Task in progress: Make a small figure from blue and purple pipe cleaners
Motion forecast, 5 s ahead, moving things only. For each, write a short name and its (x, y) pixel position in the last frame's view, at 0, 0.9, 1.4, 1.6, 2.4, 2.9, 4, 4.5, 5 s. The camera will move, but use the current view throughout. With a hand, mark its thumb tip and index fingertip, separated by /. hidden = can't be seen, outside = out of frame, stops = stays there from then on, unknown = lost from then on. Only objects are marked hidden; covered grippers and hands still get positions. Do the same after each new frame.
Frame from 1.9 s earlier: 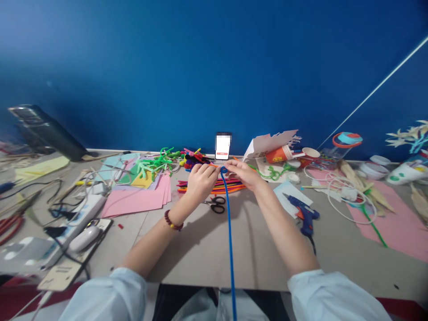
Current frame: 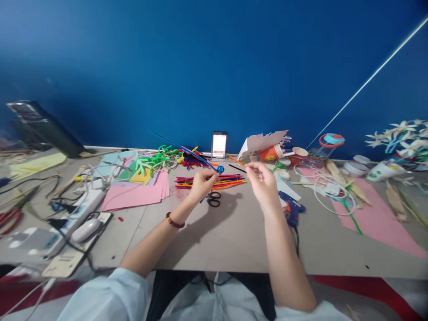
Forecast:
blue pipe cleaner figure: (219, 169) (221, 190) (220, 189) (222, 190) (222, 191) (223, 192) (217, 187) stops
blue hot glue gun: (293, 208) (293, 206) (294, 206) (295, 205) (288, 206) (294, 204) (246, 195) (237, 206) (234, 207)
light blue paper square: (285, 186) (285, 186) (278, 191) (275, 193) (272, 193) (277, 196) stops
left hand: (219, 175)/(218, 183) (219, 195)/(221, 201) (220, 195)/(222, 199) (220, 195)/(222, 200) (221, 196)/(223, 199) (220, 197)/(224, 200) (217, 192)/(217, 199) stops
right hand: (248, 169)/(247, 167) (285, 211)/(293, 222) unknown

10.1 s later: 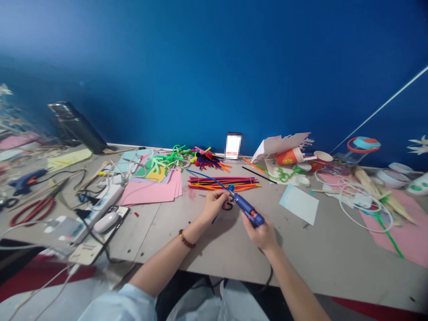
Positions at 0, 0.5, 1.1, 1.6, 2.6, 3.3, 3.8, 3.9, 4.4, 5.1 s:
blue hot glue gun: (250, 211) (251, 211) (255, 209) (260, 205) (259, 205) (316, 207) (317, 212) stops
right hand: (245, 215)/(244, 212) (244, 216)/(244, 211) (246, 213)/(244, 216) (252, 207)/(247, 211) (252, 206)/(249, 210) (317, 202)/(308, 217) (316, 206)/(322, 227) unknown

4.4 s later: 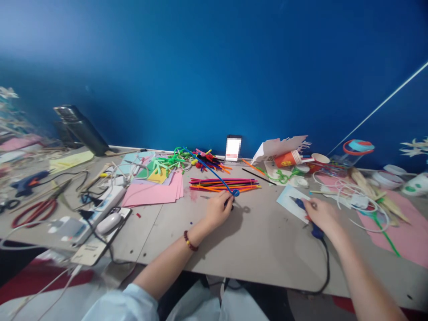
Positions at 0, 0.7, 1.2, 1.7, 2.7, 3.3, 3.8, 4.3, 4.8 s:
blue pipe cleaner figure: (235, 193) (229, 189) (230, 189) (229, 188) (223, 185) (225, 185) (223, 184) (228, 188) (228, 186)
left hand: (232, 198)/(235, 200) (229, 197)/(233, 198) (227, 193)/(231, 194) (228, 190)/(229, 196) (223, 186)/(223, 191) (225, 188)/(226, 191) (224, 186)/(224, 190) (228, 193)/(228, 195) (227, 190)/(231, 193)
right hand: (303, 201)/(305, 209) (229, 187)/(224, 188) (230, 196)/(229, 195) (234, 194)/(237, 195) (224, 186)/(228, 191) (228, 187)/(231, 188) (228, 185)/(226, 184) (232, 190)/(231, 191) (231, 187)/(231, 187)

